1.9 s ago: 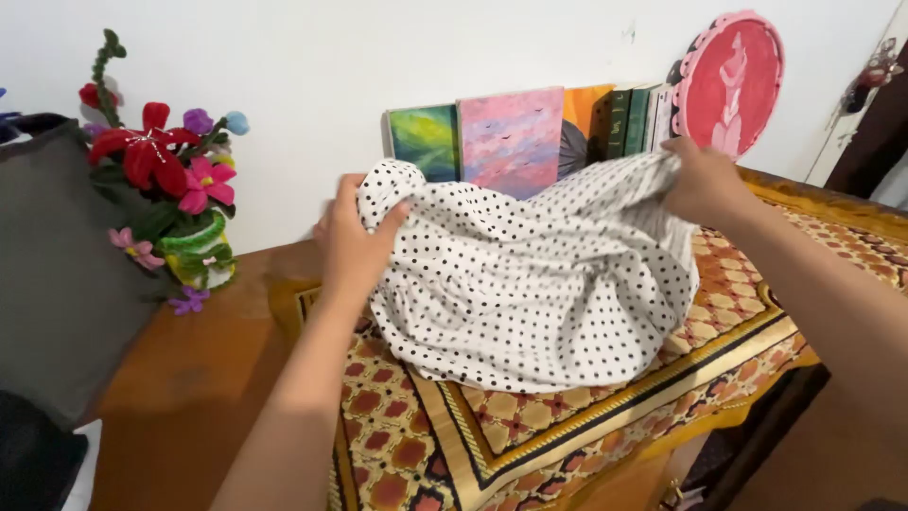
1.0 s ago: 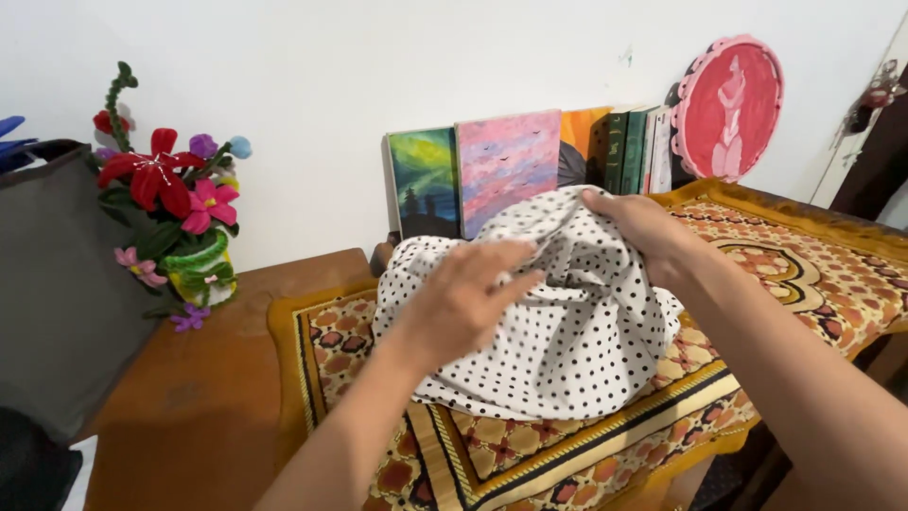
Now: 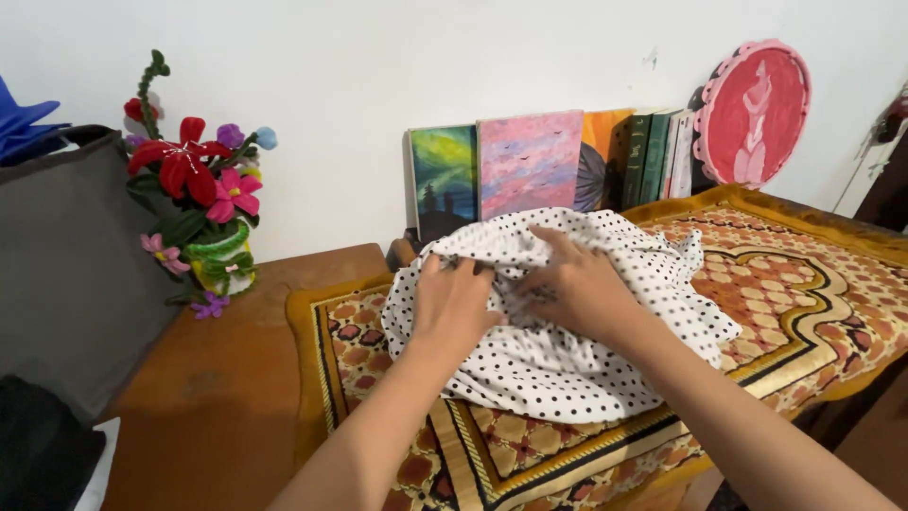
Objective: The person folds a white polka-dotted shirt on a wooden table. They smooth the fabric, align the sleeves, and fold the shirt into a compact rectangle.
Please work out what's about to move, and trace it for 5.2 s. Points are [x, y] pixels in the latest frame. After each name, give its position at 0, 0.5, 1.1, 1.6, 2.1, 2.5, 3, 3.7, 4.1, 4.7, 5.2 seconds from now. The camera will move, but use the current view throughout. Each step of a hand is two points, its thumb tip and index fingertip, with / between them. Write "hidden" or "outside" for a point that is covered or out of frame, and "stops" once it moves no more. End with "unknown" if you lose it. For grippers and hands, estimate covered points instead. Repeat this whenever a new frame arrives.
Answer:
white polka-dotted shirt: [553, 324] [544, 305] [548, 312] [546, 314] [546, 314] [539, 288] [545, 307] [547, 319] [551, 319] [537, 310] [527, 290]
left hand: [495, 320]/[486, 286] [414, 224]/[418, 228] [489, 306]/[475, 280] [487, 319]/[476, 313] [491, 302]/[498, 271] [502, 269]/[519, 233] [486, 266]/[483, 251] [477, 302]/[468, 277] [488, 276]/[501, 270] [375, 217]/[371, 205] [416, 219]/[419, 222]
right hand: [529, 306]/[520, 293] [539, 290]/[521, 225] [540, 266]/[551, 250] [532, 269]/[531, 293] [561, 250]/[536, 230] [551, 160]/[539, 118] [532, 306]/[518, 202] [505, 293]/[497, 273] [535, 288]/[491, 240] [529, 279]/[529, 274] [597, 186]/[608, 155]

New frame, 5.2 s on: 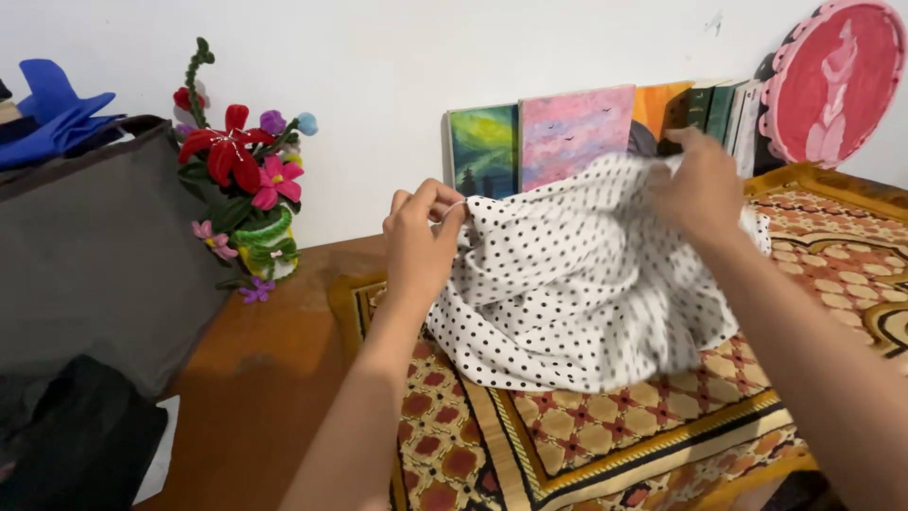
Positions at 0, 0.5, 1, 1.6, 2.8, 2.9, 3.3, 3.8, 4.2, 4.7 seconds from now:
white polka-dotted shirt: [575, 281] [595, 289] [611, 286] [600, 289] [605, 291] [606, 291] [600, 279] [607, 287] [610, 289] [618, 285]
left hand: [459, 207]/[462, 210] [442, 206]/[435, 206] [496, 235]/[513, 227] [457, 236]/[465, 230] [445, 271]/[425, 275] [460, 272]/[447, 283] [412, 191]/[415, 195] [437, 216]/[436, 211] [493, 237]/[476, 219] [526, 260]/[513, 239]
right hand: [654, 168]/[668, 134] [523, 214]/[540, 243] [568, 206]/[555, 227] [577, 258]/[546, 207] [490, 285]/[531, 234] [510, 275]/[529, 259] [604, 220]/[617, 203] [568, 243]/[552, 205] [558, 226]/[567, 257] [590, 216]/[580, 249]

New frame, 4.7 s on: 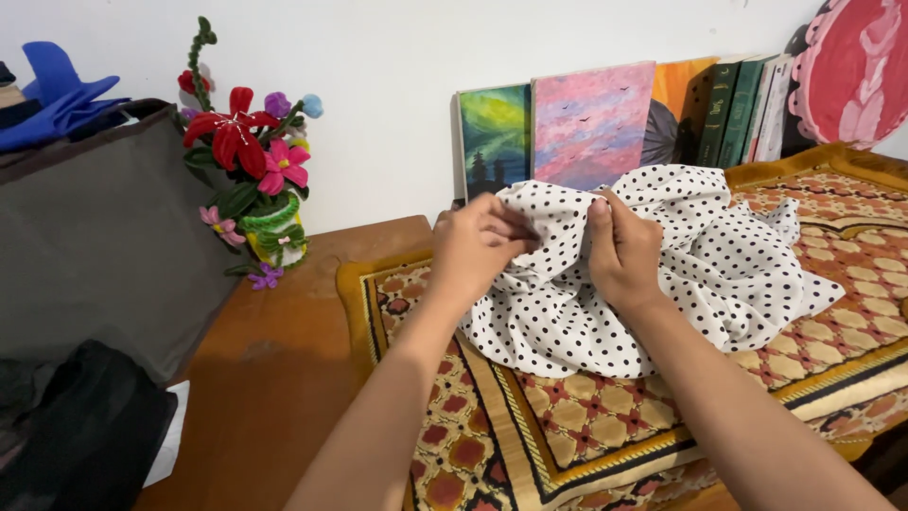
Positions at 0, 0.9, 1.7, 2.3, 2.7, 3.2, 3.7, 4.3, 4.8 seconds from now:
white polka-dotted shirt: [631, 274] [608, 255] [619, 267] [613, 267] [610, 275] [597, 258] [584, 229] [566, 262] [615, 225]
left hand: [535, 248]/[521, 225] [402, 158]/[408, 178] [468, 221]/[428, 206] [419, 175]/[391, 174] [503, 252]/[508, 208] [365, 191]/[378, 152] [428, 169]/[429, 178] [428, 214]/[432, 219] [516, 249]/[518, 207]
right hand: [603, 201]/[591, 236] [615, 189]/[608, 166] [608, 214]/[639, 185] [610, 216]/[618, 200] [562, 208]/[557, 198] [564, 250]/[579, 179] [603, 98]/[598, 69] [648, 237]/[638, 234] [720, 193]/[738, 142]

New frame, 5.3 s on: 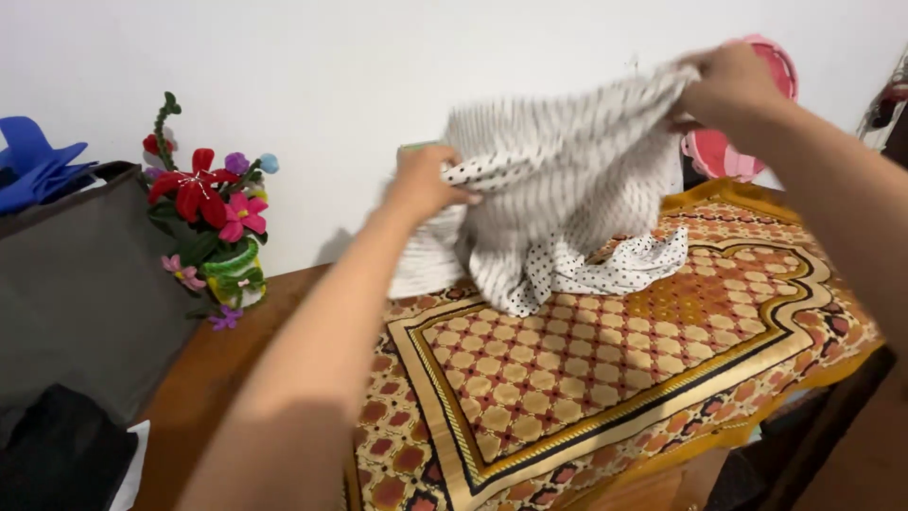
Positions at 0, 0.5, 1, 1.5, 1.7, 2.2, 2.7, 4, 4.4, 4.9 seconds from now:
white polka-dotted shirt: [553, 192] [563, 227] [540, 163] [502, 214] [502, 213] [469, 301] [473, 300] [518, 124] [532, 154] [477, 173]
left hand: [479, 203]/[467, 173] [422, 196]/[401, 146] [461, 68]/[473, 55] [367, 108]/[370, 114] [354, 127]/[340, 141] [372, 226]/[369, 228] [373, 208]/[371, 214] [385, 78]/outside [420, 73]/[420, 79] [335, 59]/[347, 24]
right hand: [679, 113]/[673, 70] [665, 96]/[651, 113] [675, 86]/[729, 63] [703, 122]/[728, 115] [757, 96]/[755, 104] [573, 304]/[627, 328] [594, 314]/[637, 316] outside outside [760, 68]/[750, 22]

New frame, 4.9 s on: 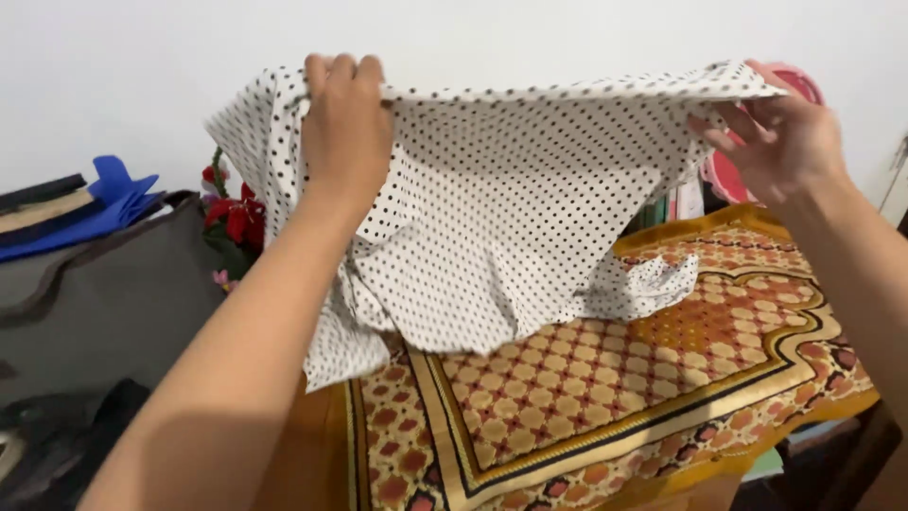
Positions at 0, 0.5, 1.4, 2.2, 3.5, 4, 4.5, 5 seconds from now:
white polka-dotted shirt: [490, 206] [499, 330] [516, 355] [507, 356] [499, 356] [505, 359] [500, 361] [504, 348]
left hand: [367, 110]/[378, 82] [440, 402]/[471, 400] [507, 315]/[507, 300] [475, 289]/[461, 276] [457, 272]/[454, 277] [471, 257]/[461, 269] [440, 315]/[456, 279] [385, 270]/[399, 251]
right hand: [756, 112]/[747, 70] [754, 338]/[743, 331] [506, 263]/[509, 255] [524, 265]/[522, 240] [544, 216]/[544, 208] [573, 222]/[579, 224] [526, 293]/[552, 282] [588, 211]/[577, 206]

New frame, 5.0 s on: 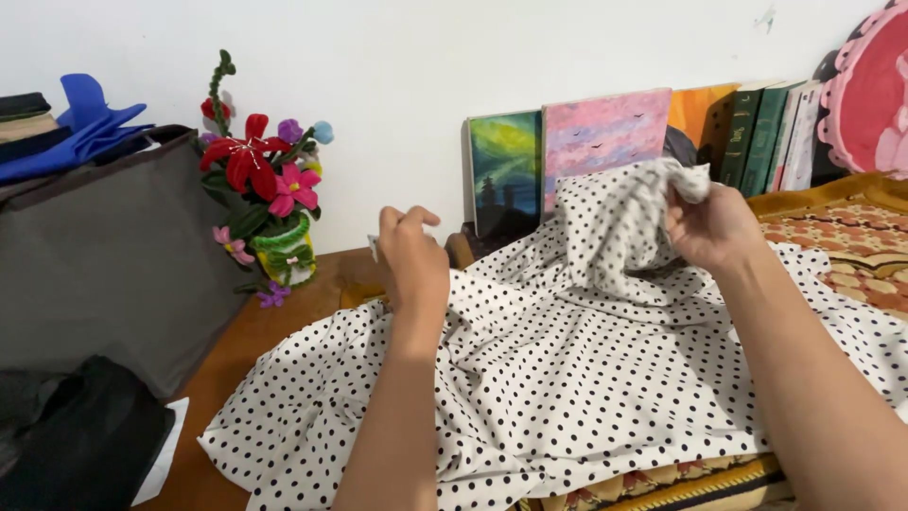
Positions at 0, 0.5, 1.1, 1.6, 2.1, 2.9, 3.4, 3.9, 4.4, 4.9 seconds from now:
white polka-dotted shirt: [565, 355] [568, 355] [573, 350] [578, 350] [586, 324] [576, 339] [574, 332] [578, 350] [577, 354] [572, 366]
left hand: [420, 247]/[439, 225] [520, 268]/[510, 269] [488, 271]/[525, 235] [515, 234]/[520, 246] [514, 250]/[545, 217] [572, 275]/[535, 218] [485, 199]/[490, 179] [552, 213]/[552, 210] [537, 282]/[558, 259] [538, 282]/[543, 287]
right hand: [685, 185]/[672, 177] [603, 234]/[607, 244] [717, 179]/[794, 194] [698, 193]/[697, 182] [683, 177]/[749, 128] [699, 167]/[698, 171] [740, 181]/[716, 197] [817, 223]/[826, 176] [558, 283]/[558, 266] [573, 241]/[604, 267]

